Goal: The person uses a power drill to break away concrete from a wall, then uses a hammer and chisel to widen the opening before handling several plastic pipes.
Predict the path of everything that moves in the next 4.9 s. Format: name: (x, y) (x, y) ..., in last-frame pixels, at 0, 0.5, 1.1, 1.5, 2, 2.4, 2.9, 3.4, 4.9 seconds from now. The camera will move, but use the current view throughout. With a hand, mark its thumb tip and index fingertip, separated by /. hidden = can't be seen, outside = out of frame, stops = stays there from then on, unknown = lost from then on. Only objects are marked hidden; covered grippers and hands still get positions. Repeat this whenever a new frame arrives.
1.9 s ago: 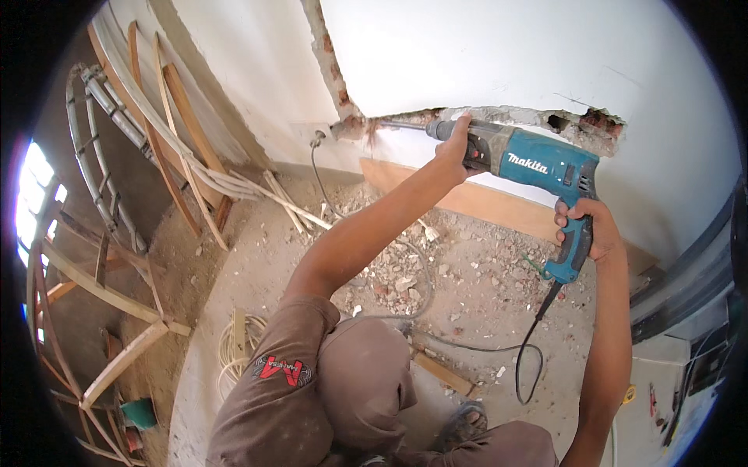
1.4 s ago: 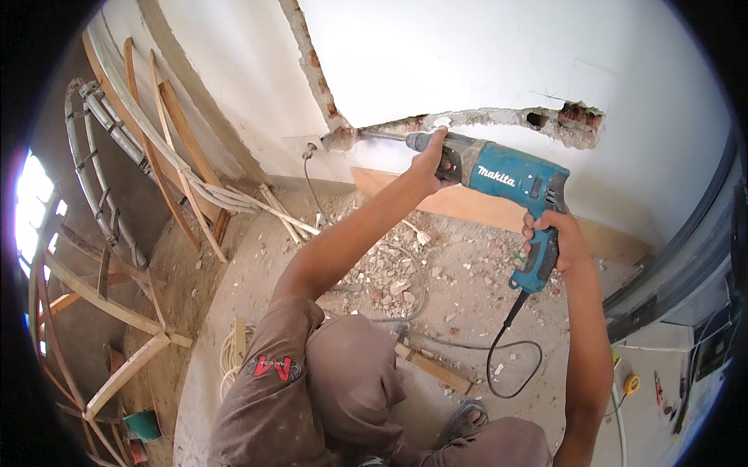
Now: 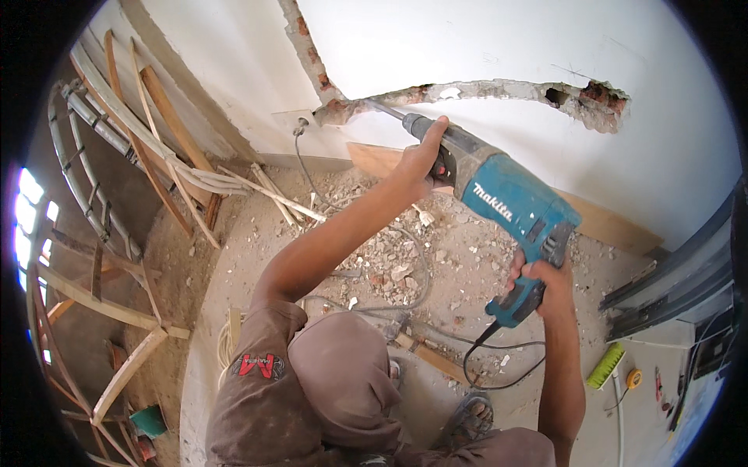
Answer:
teal Makita hammer drill: (496, 187) (494, 163) (471, 164) (433, 216) (526, 285) (491, 301) (502, 347) (468, 365) (480, 336)
left hand: (444, 119)/(451, 144) (436, 106)/(444, 131) (413, 111)/(419, 133) (388, 154)/(399, 173) (462, 191)/(489, 213) (447, 241)/(476, 260) (474, 291)/(488, 305) (428, 311)/(446, 323) (433, 291)/(469, 294)
right hand: (529, 268)/(527, 232) (539, 231)/(527, 194) (502, 224)/(496, 200) (448, 295)/(455, 257) (540, 395)/(560, 347) (522, 397)/(549, 334) (511, 426)/(539, 376) (504, 429)/(513, 374) (519, 412)/(532, 349)

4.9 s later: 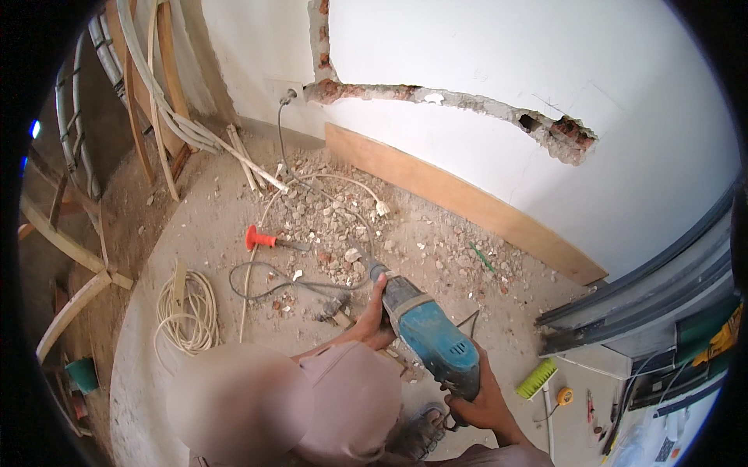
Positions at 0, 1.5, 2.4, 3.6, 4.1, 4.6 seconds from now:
teal Makita hammer drill: (421, 322) (460, 259) (500, 279) (533, 305) (540, 268) (570, 225)
left hand: (382, 273)/(415, 284) (451, 169)/(461, 191) (487, 180)/(498, 205) (522, 205)/(513, 229) (524, 171)/(519, 197) (536, 136)/(540, 161)
right hand: (453, 399)/(470, 342) (443, 348)/(468, 321) (476, 382)/(501, 348) (515, 392)/(531, 356) (529, 367)/(545, 335) (591, 322)/(596, 283)

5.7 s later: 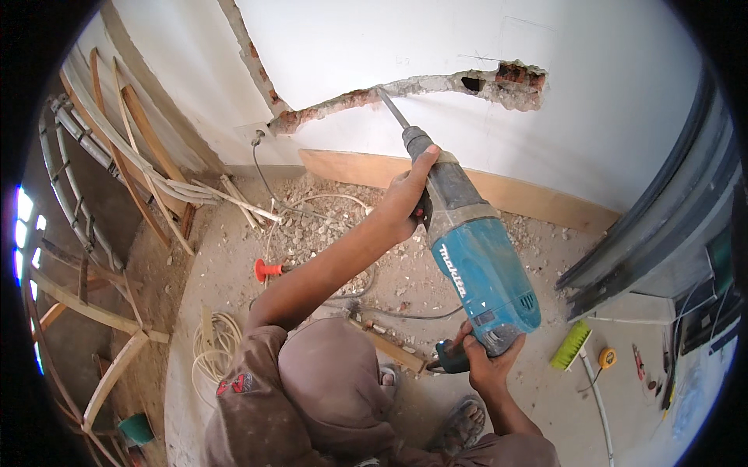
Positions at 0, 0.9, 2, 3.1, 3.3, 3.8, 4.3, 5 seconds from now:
teal Makita hammer drill: (470, 243) (536, 162) (492, 251) (527, 257) (527, 247) (523, 219) (559, 163) (536, 264)
left hand: (433, 149)/(445, 175) (473, 106)/(473, 128) (449, 148)/(478, 178) (477, 158)/(490, 187) (476, 149)/(490, 177) (468, 126)/(483, 154) (485, 86)/(501, 111) (488, 163)/(494, 188)
right hand: (469, 338)/(499, 317) (576, 228)/(559, 213) (492, 370)/(536, 329) (535, 356)/(567, 314) (529, 356)/(566, 318) (535, 335)/(572, 292) (607, 258)/(612, 204) (544, 370)/(575, 326)

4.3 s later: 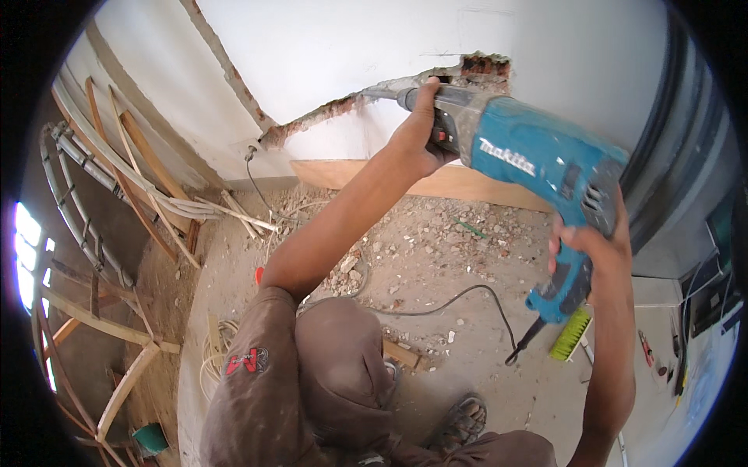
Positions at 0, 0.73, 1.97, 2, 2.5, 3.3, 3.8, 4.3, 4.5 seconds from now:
teal Makita hammer drill: (512, 142) (501, 247) (496, 200) (482, 205) (486, 255) (551, 149) (526, 243) (497, 190) (515, 231)
left hand: (435, 80)/(458, 102) (444, 154)/(460, 177) (427, 124)/(454, 149) (419, 130)/(449, 154) (433, 156)/(457, 174) (485, 97)/(490, 123) (471, 146)/(477, 174) (431, 114)/(453, 142) (449, 138)/(466, 169)
right hand: (566, 231)/(572, 175) (516, 354)/(550, 307) (528, 311)/(563, 255) (514, 327)/(553, 273) (484, 363)/(516, 329) (601, 217)/(585, 197) (538, 331)/(564, 293) (523, 288)/(549, 248) (533, 327)/(563, 280)

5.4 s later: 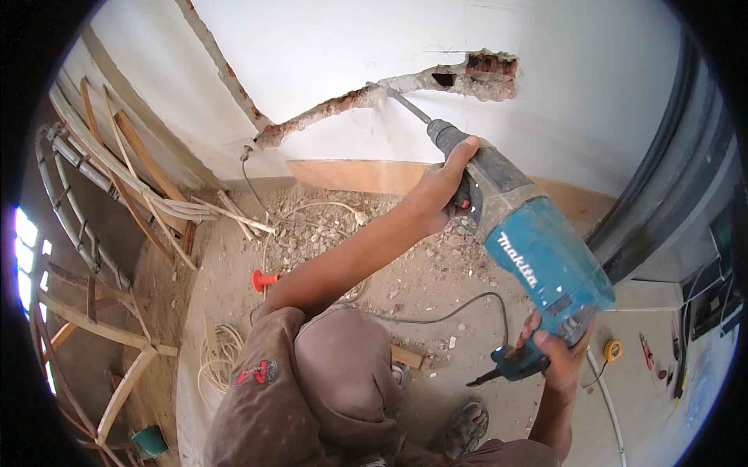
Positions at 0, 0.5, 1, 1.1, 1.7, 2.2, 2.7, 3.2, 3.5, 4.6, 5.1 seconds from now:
teal Makita hammer drill: (528, 233) (552, 272) (539, 244) (545, 224) (563, 171) (557, 281) (505, 261) (508, 287) (488, 280) (505, 299) (512, 288)
left hand: (472, 141)/(482, 168) (501, 170)/(501, 196) (472, 131)/(494, 159) (472, 121)/(498, 148) (477, 93)/(504, 124) (507, 162)/(509, 188) (462, 156)/(472, 184) (470, 179)/(465, 188) (445, 166)/(454, 182) (455, 182)/(468, 203) (474, 175)/(486, 201)
right hand: (542, 333)/(561, 291) (561, 365)/(578, 315) (543, 364)/(587, 321) (557, 353)/(603, 306) (627, 287)/(628, 225) (555, 380)/(584, 334) (500, 361)/(513, 334) (497, 378)/(507, 347) (475, 369)/(483, 349) (505, 394)/(532, 347) (494, 381)/(523, 354)

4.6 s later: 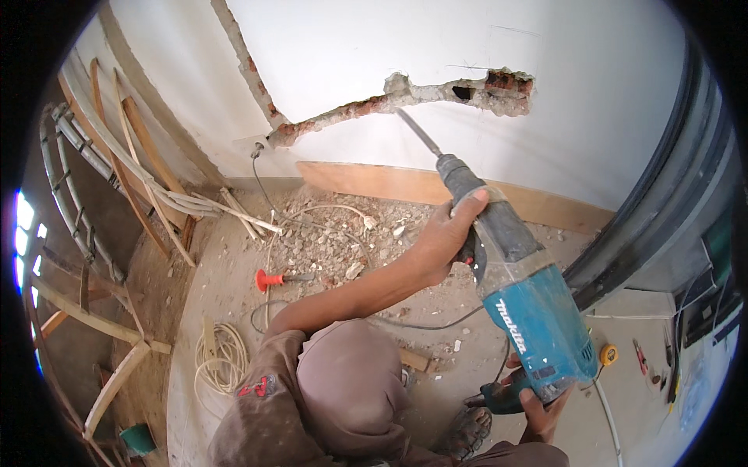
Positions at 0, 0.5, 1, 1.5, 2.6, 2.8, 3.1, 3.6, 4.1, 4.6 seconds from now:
teal Makita hammer drill: (526, 297) (530, 287) (545, 261) (568, 290) (597, 239) (600, 274) (589, 259) (590, 220) (586, 263) (571, 274)
left hand: (485, 188)/(489, 209) (500, 183)/(505, 208) (505, 162)/(508, 189) (542, 194)/(528, 213) (557, 157)/(547, 182) (561, 181)/(553, 213) (557, 168)/(543, 196) (539, 135)/(538, 165) (550, 169)/(540, 196) (550, 178)/(538, 203)
right hand: (526, 385)/(547, 343) (513, 375)/(537, 351) (544, 343)/(568, 319) (565, 369)/(583, 339) (629, 304)/(621, 273) (619, 338)/(613, 306) (607, 326)/(605, 301) (617, 282)/(622, 261) (609, 334)/(611, 303) (577, 348)/(591, 325)

